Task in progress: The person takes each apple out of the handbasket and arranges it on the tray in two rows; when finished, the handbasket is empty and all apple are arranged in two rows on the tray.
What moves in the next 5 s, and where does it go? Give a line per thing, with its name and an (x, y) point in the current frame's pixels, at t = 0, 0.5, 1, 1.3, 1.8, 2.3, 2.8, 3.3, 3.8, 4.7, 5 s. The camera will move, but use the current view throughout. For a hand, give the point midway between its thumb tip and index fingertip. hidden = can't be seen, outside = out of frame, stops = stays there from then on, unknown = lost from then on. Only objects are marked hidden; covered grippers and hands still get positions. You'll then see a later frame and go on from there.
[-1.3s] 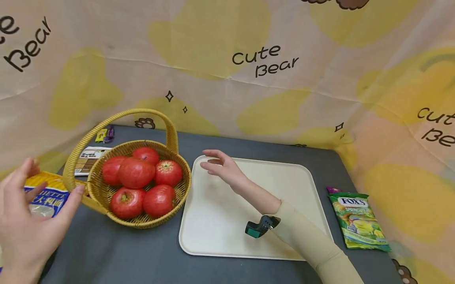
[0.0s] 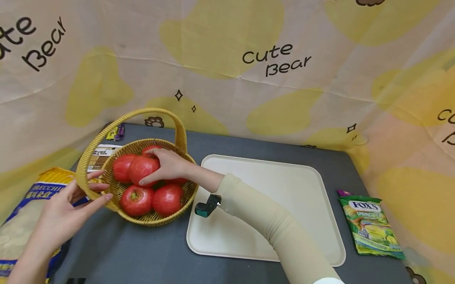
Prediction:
red apple: (144, 170) (148, 169) (187, 160) (216, 159) (224, 166) stops
red apple: (168, 200) (168, 200) (168, 200) (168, 200) (168, 200) (168, 200) (168, 200) (168, 200) (168, 199) (167, 197) (181, 181)
left hand: (106, 184) (109, 189) (113, 192) (115, 193) (115, 195) stops
right hand: (139, 167) (144, 167) (181, 159) (209, 158) (219, 167) (217, 170) (219, 165) (188, 172) (163, 198) (162, 194) (180, 176)

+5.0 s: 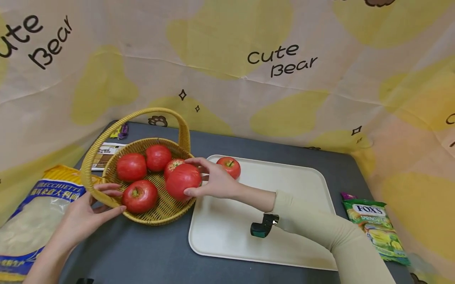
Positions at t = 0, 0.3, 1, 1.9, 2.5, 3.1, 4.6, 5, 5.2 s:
red apple: (183, 181) (218, 174) (265, 176) (259, 174) stops
red apple: (140, 197) (140, 197) (140, 197) (140, 197) (140, 197) (140, 197) (165, 189) (212, 177) (244, 175)
right hand: (183, 177) (216, 170) (259, 174) (252, 170) (251, 169) (203, 164) (158, 188) (208, 174) (240, 173)

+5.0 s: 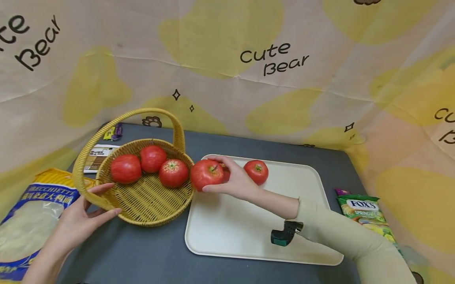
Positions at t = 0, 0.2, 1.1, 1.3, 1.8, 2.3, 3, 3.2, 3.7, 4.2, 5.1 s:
red apple: (207, 176) (239, 174) (294, 180) stops
red apple: (173, 174) (173, 174) (173, 174) (173, 174) (173, 174) (173, 174) (170, 174) (170, 175) (170, 178) (184, 175) (214, 213)
right hand: (203, 173) (235, 172) (291, 175) (290, 175) (287, 171) (235, 159) (163, 173) (163, 175) (163, 178) (178, 170) (208, 208)

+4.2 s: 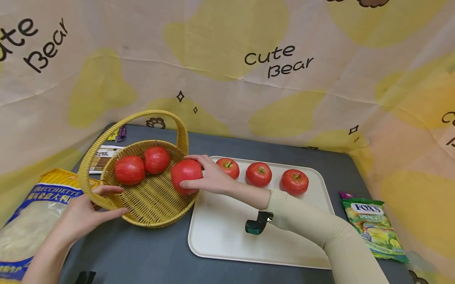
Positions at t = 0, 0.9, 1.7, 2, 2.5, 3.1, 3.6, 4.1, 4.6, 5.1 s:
red apple: (187, 176) (216, 215) (219, 219) stops
red apple: (156, 160) (156, 160) (156, 160) (156, 160) (156, 160) (156, 160) (154, 160) (156, 162) (161, 168) (202, 181)
right hand: (181, 171) (211, 210) (213, 221) (213, 217) (204, 187) (157, 160) (143, 158) (146, 162) (153, 168) (200, 176)

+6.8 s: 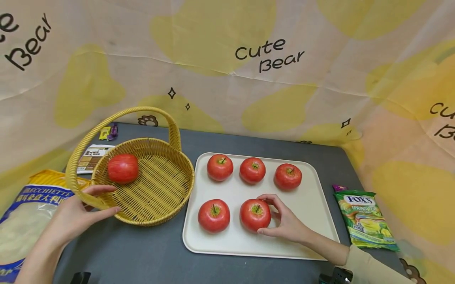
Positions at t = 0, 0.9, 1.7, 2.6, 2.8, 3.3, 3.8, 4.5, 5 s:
red apple: (123, 169) (123, 169) (123, 169) (123, 167) (127, 166) (166, 167) (231, 179) (291, 206) (294, 212)
right hand: (256, 214) (214, 183) (140, 165) (120, 167) (126, 166) (163, 167) (227, 178) (287, 206) (288, 214)

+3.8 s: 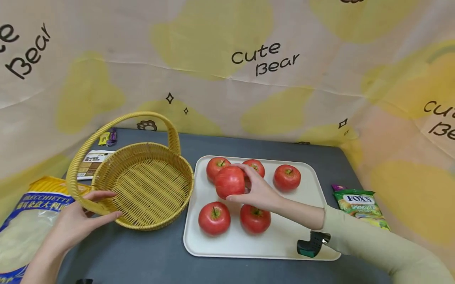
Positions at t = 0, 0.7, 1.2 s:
red apple: (230, 182) (291, 207) (294, 213)
right hand: (227, 181) (286, 207) (288, 215)

